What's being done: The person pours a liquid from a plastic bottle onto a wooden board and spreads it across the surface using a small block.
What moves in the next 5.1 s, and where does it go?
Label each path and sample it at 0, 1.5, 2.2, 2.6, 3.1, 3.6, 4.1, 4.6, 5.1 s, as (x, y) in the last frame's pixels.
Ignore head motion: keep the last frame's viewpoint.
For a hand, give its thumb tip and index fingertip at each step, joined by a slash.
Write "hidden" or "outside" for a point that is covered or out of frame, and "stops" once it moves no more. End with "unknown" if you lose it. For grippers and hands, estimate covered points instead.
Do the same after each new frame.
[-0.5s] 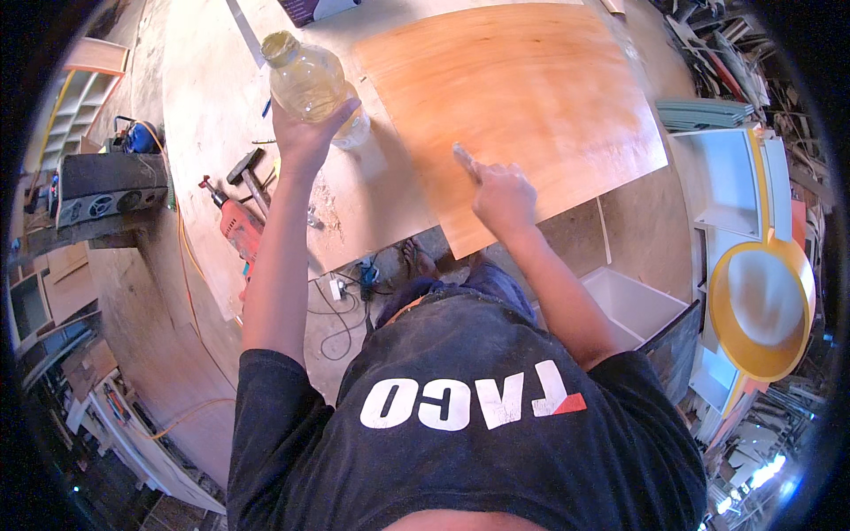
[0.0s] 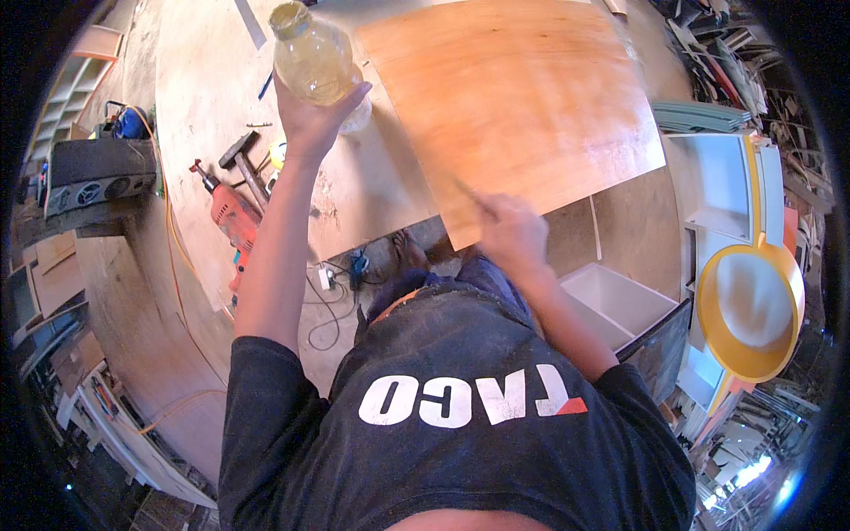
clear plastic bottle of yellowish glue: (316, 65) (326, 72) (326, 72) (326, 72) (316, 71) (321, 62) (325, 57) (328, 54) (333, 56)
flat dark glue scraper: (471, 196) (494, 238) (452, 240) (531, 145) outside outside (340, 2) (367, 2) outside
left hand: (368, 89)/(309, 53) (371, 287)/(363, 289) (365, 295)/(356, 292) (371, 316)/(354, 315) (358, 93)/(268, 68) (358, 76)/(298, 55) (357, 75)/(296, 53) (361, 73)/(302, 50) (368, 84)/(292, 57)
right hand: (478, 214)/(470, 197) (525, 244)/(507, 230) (476, 254)/(456, 242) (532, 159)/(526, 158) outside outside outside outside outside

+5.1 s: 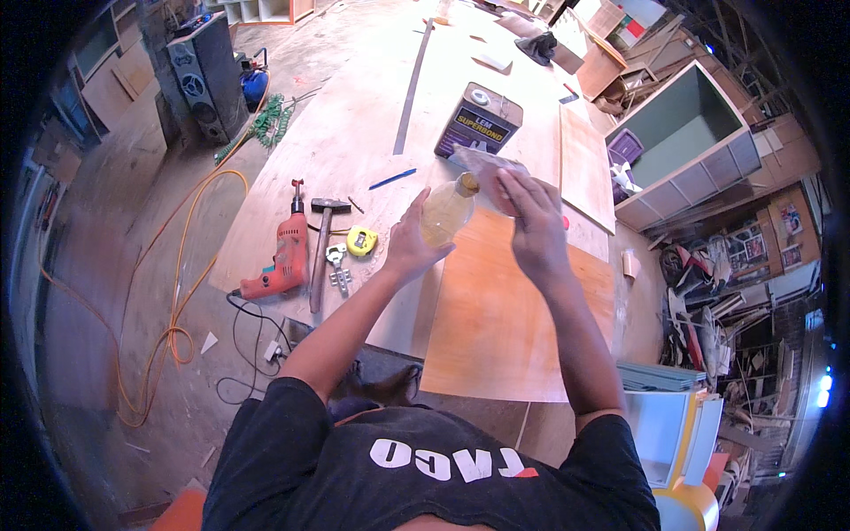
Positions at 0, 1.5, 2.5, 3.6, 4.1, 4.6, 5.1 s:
clear plastic bottle of yellowish glue: (446, 211) (415, 218) (415, 218) (415, 218) (415, 218) (415, 218) hidden
flat dark glue scraper: (490, 177) (584, 233) hidden hidden hidden hidden hidden
left hand: (451, 244)/(428, 191) (582, 350)/(582, 349) (638, 325)/(639, 319) (632, 184)/(631, 179) (620, 130)/(619, 126) (606, 106)/(604, 103) (592, 93)/(591, 91)
right hand: (523, 208)/(508, 173) (631, 426)/(632, 425) (650, 368)/(649, 365) (651, 233)/(651, 234) (631, 208)/(630, 211) (614, 132)/(613, 134) (555, 48)/(554, 51)

